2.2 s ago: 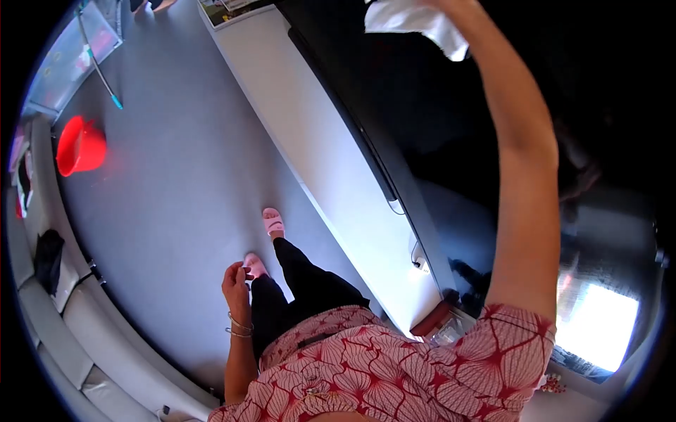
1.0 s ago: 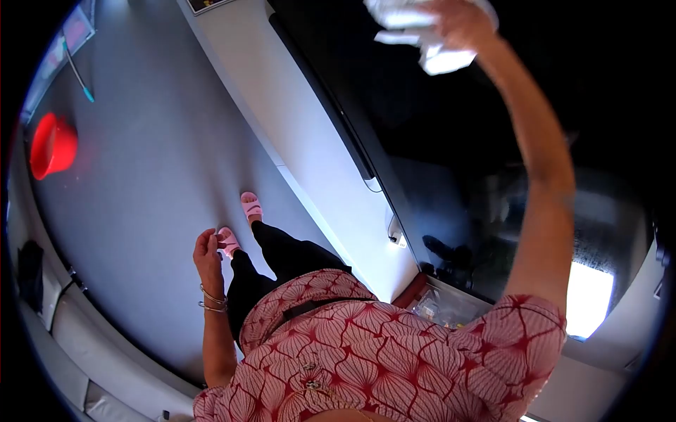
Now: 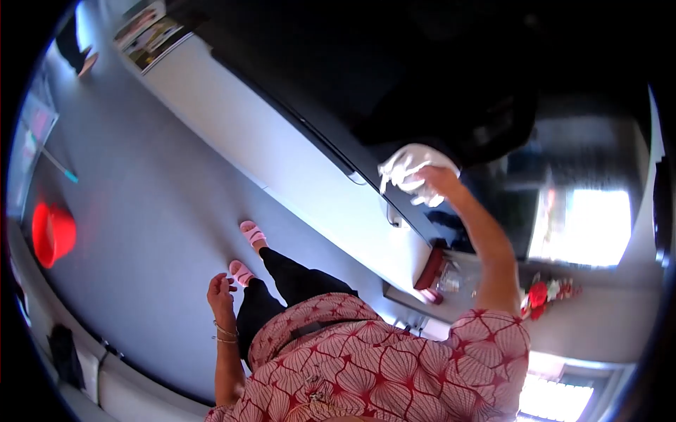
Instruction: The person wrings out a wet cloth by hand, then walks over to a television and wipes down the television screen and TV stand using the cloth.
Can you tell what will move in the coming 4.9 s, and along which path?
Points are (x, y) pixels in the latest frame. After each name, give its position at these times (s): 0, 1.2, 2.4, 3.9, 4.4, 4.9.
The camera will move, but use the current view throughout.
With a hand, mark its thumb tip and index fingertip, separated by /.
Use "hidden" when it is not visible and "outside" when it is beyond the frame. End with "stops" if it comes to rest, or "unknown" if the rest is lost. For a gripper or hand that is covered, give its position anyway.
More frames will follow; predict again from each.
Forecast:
white cloth: (417, 171) (366, 131) outside outside (293, 97) hidden
left hand: (224, 279)/(226, 274) (231, 267)/(231, 264) (146, 192)/(150, 191) (149, 185)/(154, 185) (148, 197)/(152, 198) (121, 150)/(126, 152)
right hand: (423, 182)/(417, 177) (374, 134)/(368, 128) outside unknown

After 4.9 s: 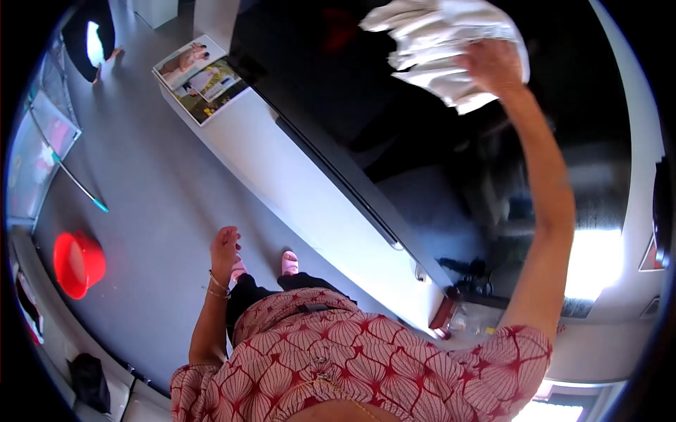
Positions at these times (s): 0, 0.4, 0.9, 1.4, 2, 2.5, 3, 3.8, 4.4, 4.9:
white cloth: (449, 49) outside hidden outside (236, 65) (290, 134) (274, 25) outside (265, 104) outside
left hand: (234, 232)/(237, 233) (208, 251)/(211, 249) (185, 216)/(188, 216) (183, 206)/(186, 207) (188, 226)/(191, 226) (179, 223)/(182, 222) (162, 209)/(166, 208) (178, 223)/(182, 223) (176, 233)/(179, 233) (185, 186)/(188, 184)
right hand: (460, 59)/(466, 47) outside unknown

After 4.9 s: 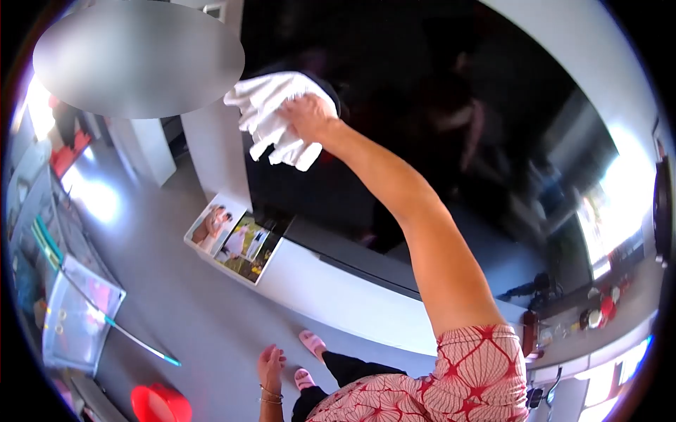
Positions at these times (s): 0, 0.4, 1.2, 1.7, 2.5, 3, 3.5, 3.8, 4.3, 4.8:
white cloth: (282, 116) (483, 67) (623, 245) (600, 288) (606, 188) (428, 175) (444, 297) (493, 266) (576, 179) (444, 264)
left hand: (277, 350)/(277, 346) (365, 297)/(346, 274) (529, 235)/(508, 217) (518, 227)/(503, 210) (512, 257)/(496, 236) (408, 324)/(397, 319) (386, 358)/(377, 356) (447, 316)/(438, 312) (440, 338)/(436, 338) (411, 377)/(411, 378)
right hand: (292, 131)/(281, 115) (490, 73)/(488, 53) (625, 249)/(626, 249) (608, 280)/(609, 281) (608, 182)/(611, 172) (435, 182)/(426, 158) (445, 299)/(441, 297) (502, 271)/(501, 269) (573, 148)/(585, 133) (441, 263)/(430, 270)

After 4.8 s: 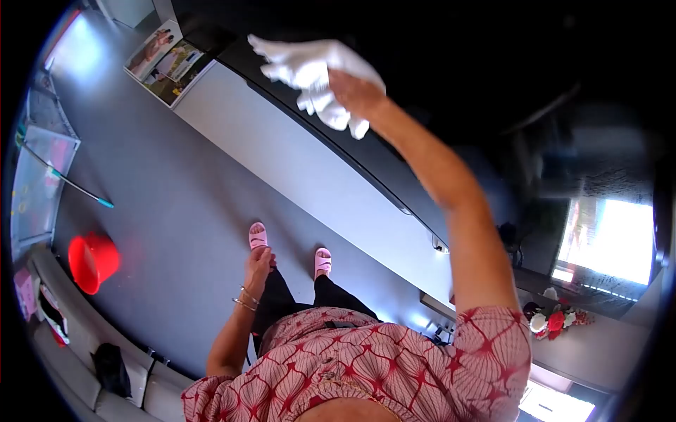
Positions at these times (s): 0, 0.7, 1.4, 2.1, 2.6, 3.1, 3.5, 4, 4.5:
white cloth: (322, 79) (504, 144) (410, 174) (364, 189) (492, 246) (528, 239) (464, 242) (430, 230) (370, 180)
left hand: (269, 249)/(273, 250) (313, 220)/(316, 219) unknown
right hand: (307, 69)/(302, 84) (523, 175)/(525, 167) unknown

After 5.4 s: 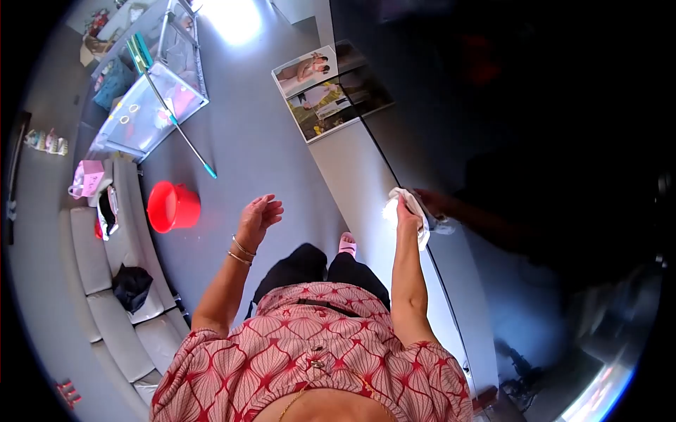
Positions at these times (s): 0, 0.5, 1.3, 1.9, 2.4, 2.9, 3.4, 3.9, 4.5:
white cloth: (408, 214) (365, 125) outside hidden outside hidden hidden (572, 415) hidden
left hand: (265, 199)/(272, 199) (234, 114)/(241, 116) (290, 2)/(305, 8) outside outside outside outside unknown
right hand: (422, 205)/(419, 193) (376, 118)/(375, 107) outside unknown

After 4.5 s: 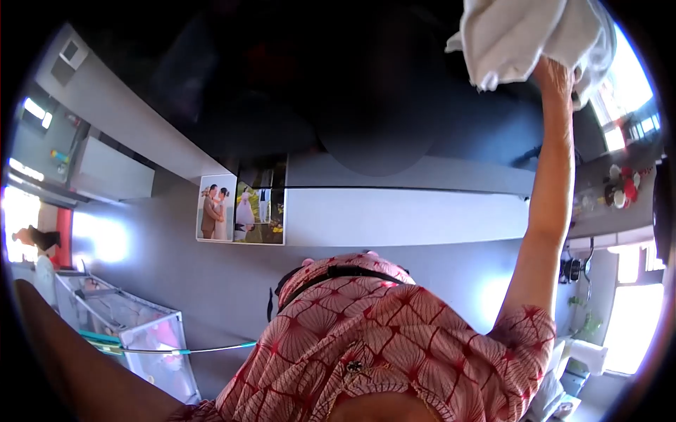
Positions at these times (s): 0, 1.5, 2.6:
white cloth: (533, 40) (477, 29) hidden
right hand: (552, 55)/(572, 48) (466, 19)/(459, 9) unknown

